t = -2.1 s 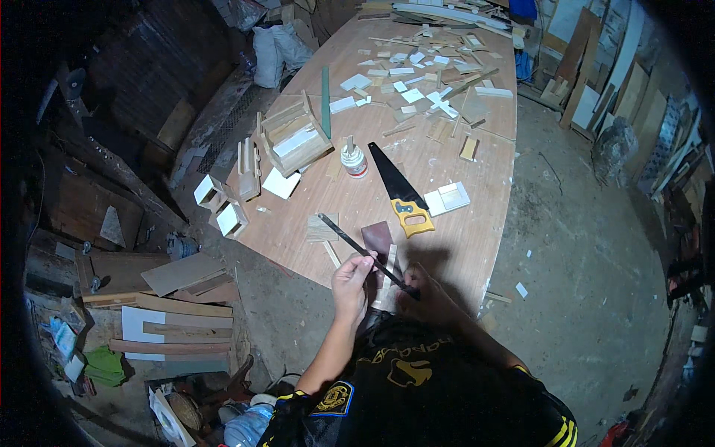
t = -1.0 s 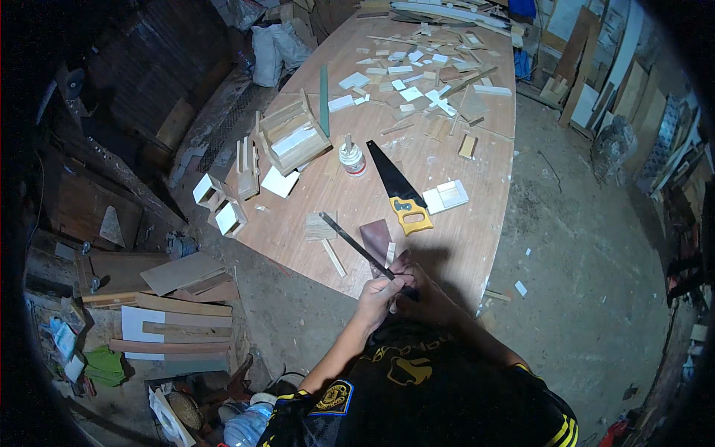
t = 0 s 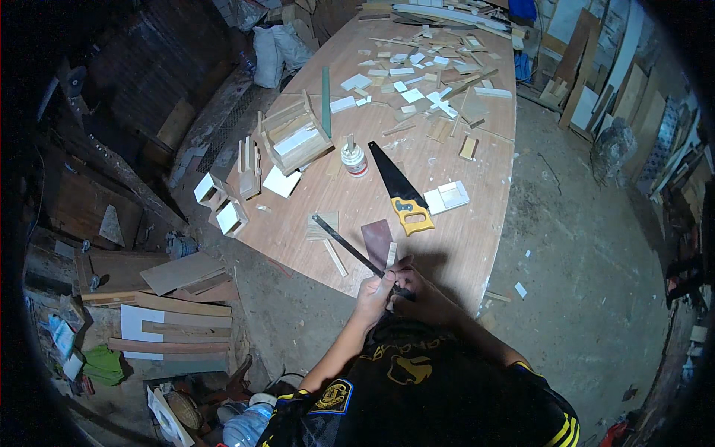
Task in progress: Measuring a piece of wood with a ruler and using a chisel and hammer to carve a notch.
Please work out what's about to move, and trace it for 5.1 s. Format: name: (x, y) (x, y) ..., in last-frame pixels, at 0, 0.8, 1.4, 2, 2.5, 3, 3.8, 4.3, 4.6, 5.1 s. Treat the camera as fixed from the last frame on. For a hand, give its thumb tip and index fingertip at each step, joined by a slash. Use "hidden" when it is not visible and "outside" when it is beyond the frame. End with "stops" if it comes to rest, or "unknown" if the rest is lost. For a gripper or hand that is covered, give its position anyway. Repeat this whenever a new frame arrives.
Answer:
thin dark hacksaw blade: (362, 258) (358, 259) (371, 246) (413, 220) (435, 223) (449, 245) (420, 239) (418, 235) (409, 235) (414, 249)
flat wood strip with pale edge: (335, 257) (335, 257) (335, 257) (328, 251) (326, 246) (321, 236) (370, 246) (358, 246) (351, 246) (374, 254)
left hand: (389, 272)/(405, 283) (390, 270)/(406, 270) (350, 251)/(359, 251) (344, 257)/(329, 256) (350, 262)/(355, 264) (347, 227)/(361, 234) (369, 225)/(394, 235) (353, 226)/(372, 227) (354, 230)/(362, 228) (389, 246)/(387, 237)
right hand: (393, 300)/(392, 279) (393, 291)/(394, 293) (402, 280)/(402, 291) (425, 255)/(422, 271) (433, 247)/(429, 261) (438, 265)/(431, 277) (395, 285)/(402, 273) (396, 281)/(399, 273) (394, 279)/(394, 273) (405, 286)/(407, 281)

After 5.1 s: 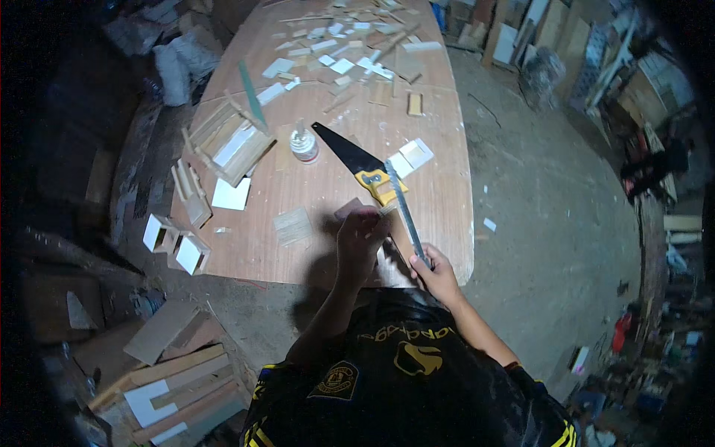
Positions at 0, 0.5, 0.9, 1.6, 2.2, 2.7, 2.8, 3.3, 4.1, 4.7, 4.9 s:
thin dark hacksaw blade: (407, 218) (484, 228) (504, 236) (532, 249) (526, 271) (502, 279) (498, 281) (483, 270) (483, 255) (486, 250) (487, 247)
flat wood strip with pale edge: (400, 238) (485, 242) (510, 260) (514, 247) (472, 248) (469, 249) (474, 247) hidden hidden hidden hidden
left hand: (389, 224)/(381, 215) (470, 227)/(476, 214) (501, 253)/(504, 238) (503, 228)/(507, 240) (465, 255)/(464, 239) (464, 256)/(459, 239) (465, 254)/(464, 238) (459, 254)/(468, 241) (461, 258)/(463, 236) (469, 252)/(467, 232) (467, 253)/(466, 232)
right hand: (412, 258)/(409, 252) (469, 270)/(463, 266) (493, 286)/(479, 279) (521, 265)/(514, 260) (516, 288)/(512, 285) (494, 299)/(489, 294) (488, 301)/(484, 293) (477, 289)/(483, 275) (475, 281)/(482, 267) (480, 268)/(481, 259) (482, 267)/(482, 257)

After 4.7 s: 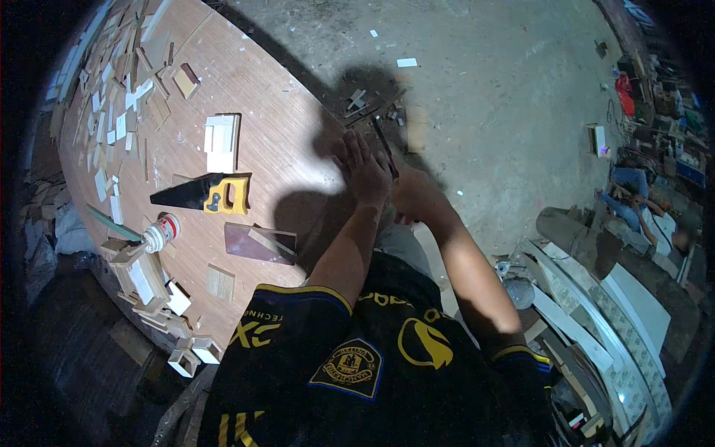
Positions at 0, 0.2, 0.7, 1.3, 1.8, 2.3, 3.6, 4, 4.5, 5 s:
thin dark hacksaw blade: (385, 150) (383, 148) (383, 145) (377, 147) (374, 132) (367, 141) (387, 147) (399, 157) (385, 147) (387, 145)
left hand: (376, 153)/(355, 134) (376, 153)/(355, 134) (380, 156)/(362, 137) (376, 157)/(356, 138) (372, 152)/(354, 136) (380, 156)/(360, 139) (362, 149)/(352, 138) (361, 148)/(354, 132) (355, 142)/(345, 127) (358, 149)/(346, 128)
right hand: (392, 183)/(390, 161) (391, 183)/(387, 161) (381, 191)/(390, 163) (386, 180)/(388, 165) (377, 165)/(382, 165) (394, 168)/(395, 161) (394, 175)/(401, 177) (422, 170)/(421, 171) (404, 164)/(408, 164) (411, 151)/(412, 150)

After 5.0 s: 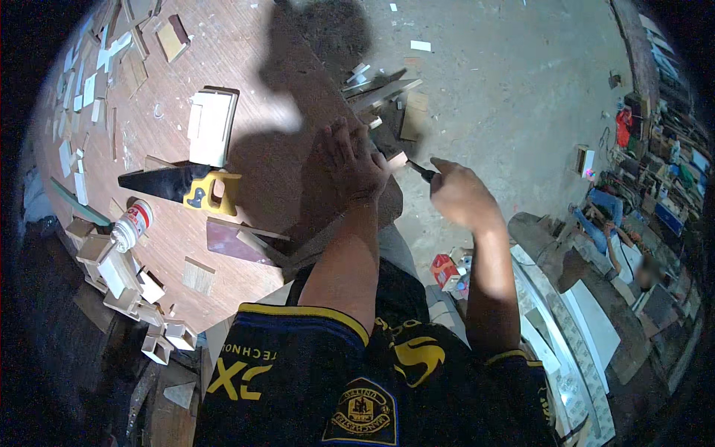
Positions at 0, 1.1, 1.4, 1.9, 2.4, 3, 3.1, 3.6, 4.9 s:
right hand: (440, 182)/(438, 177) (429, 189)/(429, 185) (429, 187)/(428, 184) stops

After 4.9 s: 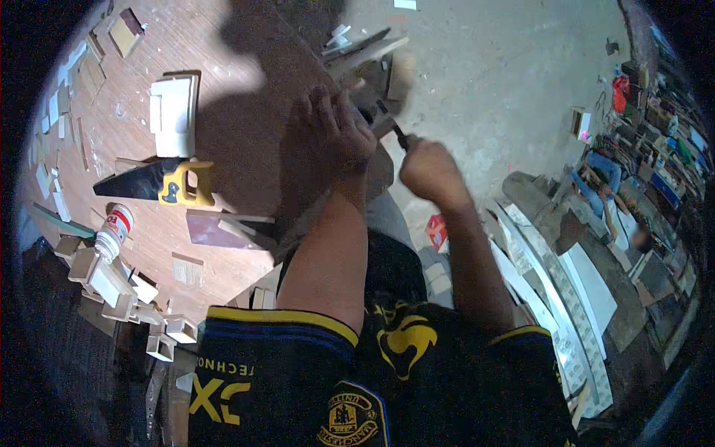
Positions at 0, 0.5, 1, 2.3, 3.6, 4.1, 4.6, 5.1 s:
right hand: (412, 157)/(410, 152) (404, 159)/(402, 151) (390, 165)/(397, 150) (400, 167)/(399, 153) (399, 153)/(398, 147) (401, 152)/(398, 142) (406, 156)/(399, 141) (408, 156)/(397, 138)

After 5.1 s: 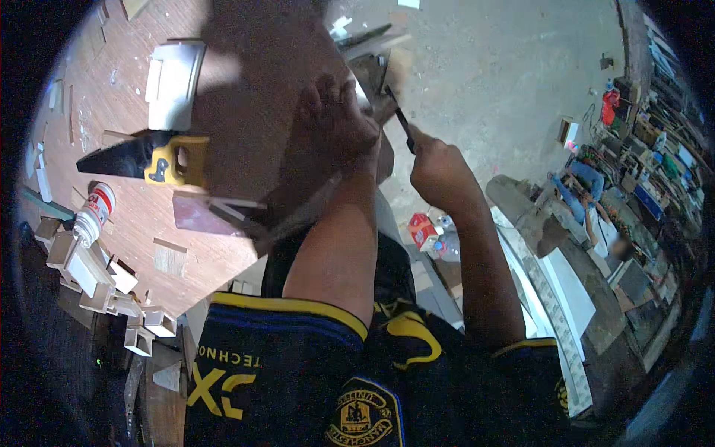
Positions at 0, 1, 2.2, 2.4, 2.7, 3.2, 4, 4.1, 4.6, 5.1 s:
right hand: (418, 147)/(408, 128) (416, 148)/(407, 130) (419, 150)/(407, 126) (421, 148)/(412, 125) (420, 149)/(411, 129) (416, 147)/(408, 130) (419, 146)/(411, 128) (424, 148)/(414, 132) (430, 155)/(418, 138) (435, 147)/(424, 138)

